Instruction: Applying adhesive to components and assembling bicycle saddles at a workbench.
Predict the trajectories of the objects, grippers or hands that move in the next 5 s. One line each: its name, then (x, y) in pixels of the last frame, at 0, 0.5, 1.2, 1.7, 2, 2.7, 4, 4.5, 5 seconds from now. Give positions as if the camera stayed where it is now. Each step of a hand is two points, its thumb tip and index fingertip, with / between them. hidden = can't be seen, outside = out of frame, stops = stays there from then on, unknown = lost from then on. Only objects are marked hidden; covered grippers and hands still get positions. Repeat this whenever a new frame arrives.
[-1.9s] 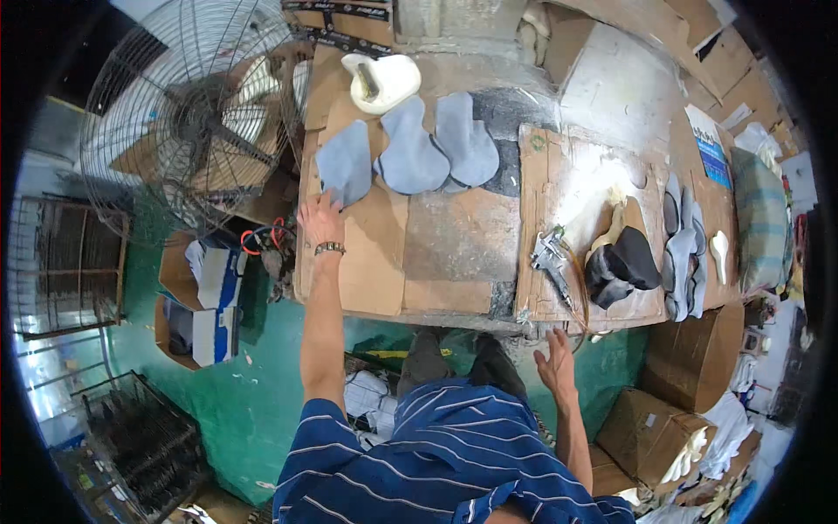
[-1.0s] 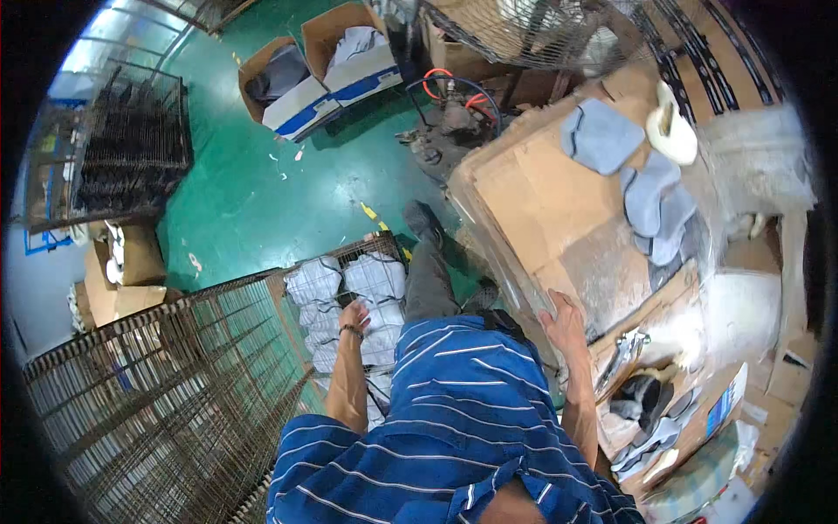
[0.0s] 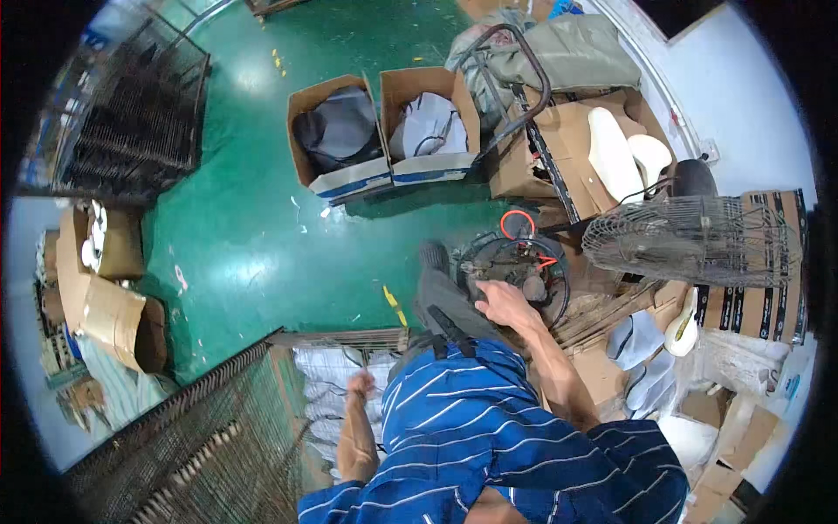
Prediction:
small bunch of grey saddle covers: (428, 127) (428, 127) (423, 129) (397, 124) (368, 140) (370, 112) (372, 125) (378, 128) (380, 154)
left hand: (363, 365)/(368, 369) (335, 289)/(335, 293) (370, 174)/(370, 183) (363, 137)/(377, 150) (338, 156)/(350, 167) (341, 145)/(359, 156) (380, 150)/(381, 153) (366, 150)/(383, 158) (344, 176)/(363, 192)
right hand: (479, 303)/(481, 283) (433, 144)/(441, 150) (421, 138)/(426, 142) (415, 136)/(412, 144) (424, 126)/(436, 122) (419, 99)/(413, 97) (382, 134)/(385, 126) (391, 144)/(389, 135) (434, 168)/(448, 149)

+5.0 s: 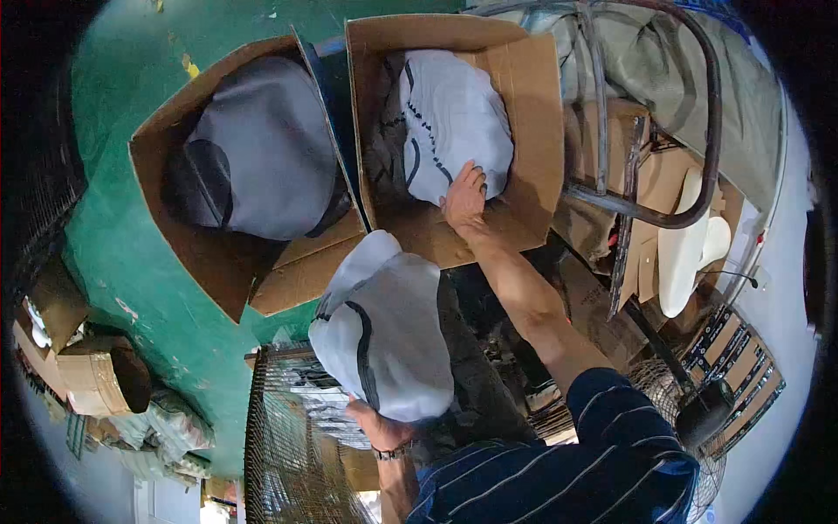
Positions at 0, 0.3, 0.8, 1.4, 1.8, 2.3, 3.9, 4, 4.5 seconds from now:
small bunch of grey saddle covers: (384, 330) (382, 329) (382, 326) (380, 317) (379, 324) (400, 268) (445, 133) stops
thick stack of grey and black saddle covers: (453, 127) (453, 127) (453, 130) (453, 127) (449, 127) (591, 213) (587, 333) (586, 339) (562, 451)
left hand: (338, 404)/(359, 365) (337, 401)/(354, 368) (341, 394)/(355, 363) (342, 385)/(353, 354) (337, 393)/(353, 352) (345, 321)/(368, 274) (423, 203)/(421, 204) (432, 212)/(430, 207) (511, 449)/(520, 414)
right hand: (443, 196)/(471, 164) (458, 195)/(477, 160) (465, 190)/(472, 178) (436, 155)/(460, 126) (476, 139)/(497, 125) (593, 272)/(606, 243) (559, 384)/(566, 352) (558, 385)/(566, 353) (537, 461)/(545, 430)

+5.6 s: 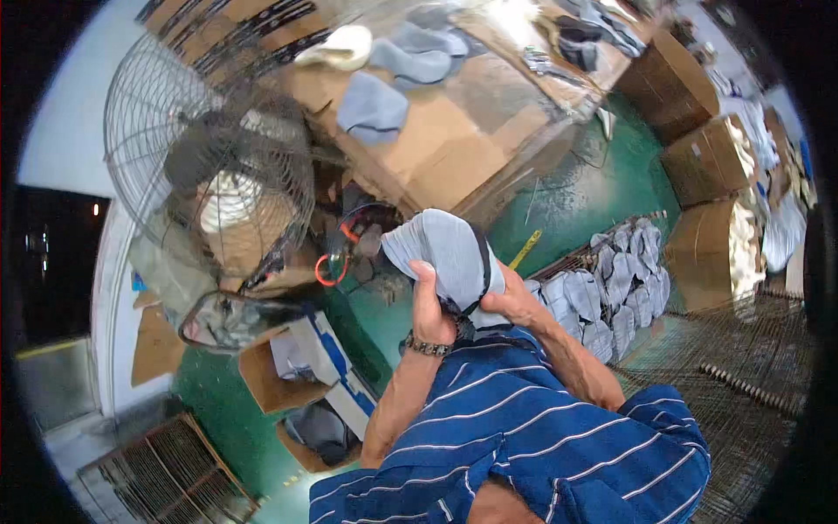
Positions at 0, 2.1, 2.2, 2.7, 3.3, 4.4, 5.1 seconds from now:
thick stack of grey and black saddle covers: (445, 262) outside outside (589, 42) (591, 39) (582, 22) (578, 21)
left hand: (411, 261)/(442, 244) outside (578, 3)/outside (590, 51)/(578, 48) (578, 54)/(572, 53) (573, 32)/(569, 29) (566, 24)/(564, 23)
right hand: (477, 302)/(463, 249) outside outside (607, 43)/(593, 45) (621, 37)/(602, 36) (613, 21)/(596, 33) (597, 16)/(584, 19)

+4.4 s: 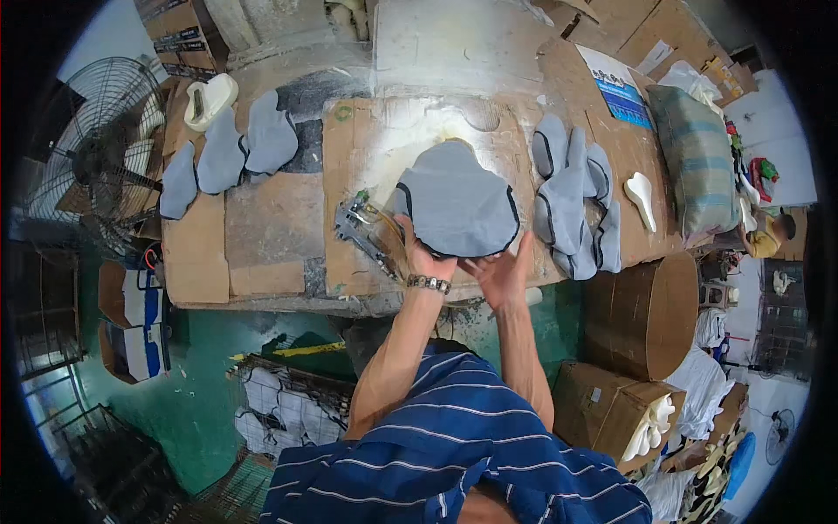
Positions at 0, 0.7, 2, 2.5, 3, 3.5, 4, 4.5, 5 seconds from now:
thick stack of grey and black saddle covers: (456, 202) (457, 194) (448, 208) (444, 208) (451, 185) (456, 193) (453, 193) (452, 193) (446, 193)
left hand: (396, 213)/(427, 199) (395, 196)/(426, 187) (391, 205)/(404, 207) (455, 266)/(446, 207) (437, 248)/(458, 190) (422, 257)/(457, 196) (439, 243)/(458, 187) (443, 226)/(456, 179) (418, 244)/(447, 183)
right hand: (526, 230)/(488, 226) (522, 202)/(494, 193) (494, 232)/(483, 220) (491, 232)/(478, 223) (481, 205)/(476, 199) (458, 242)/(474, 206) (468, 249)/(470, 195) (478, 236)/(471, 192) (468, 244)/(457, 188)

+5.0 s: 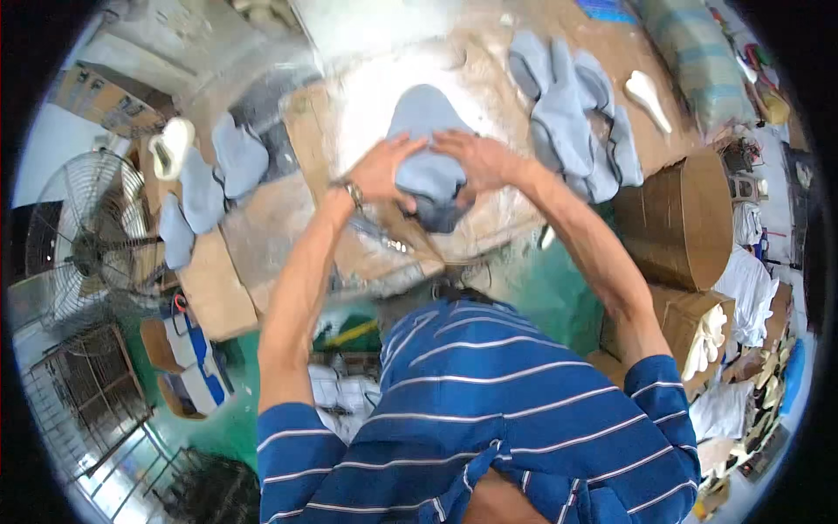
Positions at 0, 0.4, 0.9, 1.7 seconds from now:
metal glue spray gun: (367, 227) (367, 227) (367, 227) (303, 230)
left hand: (412, 214)/(423, 141) (394, 222)/(345, 182) (378, 225)/(367, 231) (365, 234)/(381, 242)
right hand: (466, 198)/(435, 143) (482, 221)/(472, 149) (500, 284)/(510, 257) (387, 235)/(373, 207)

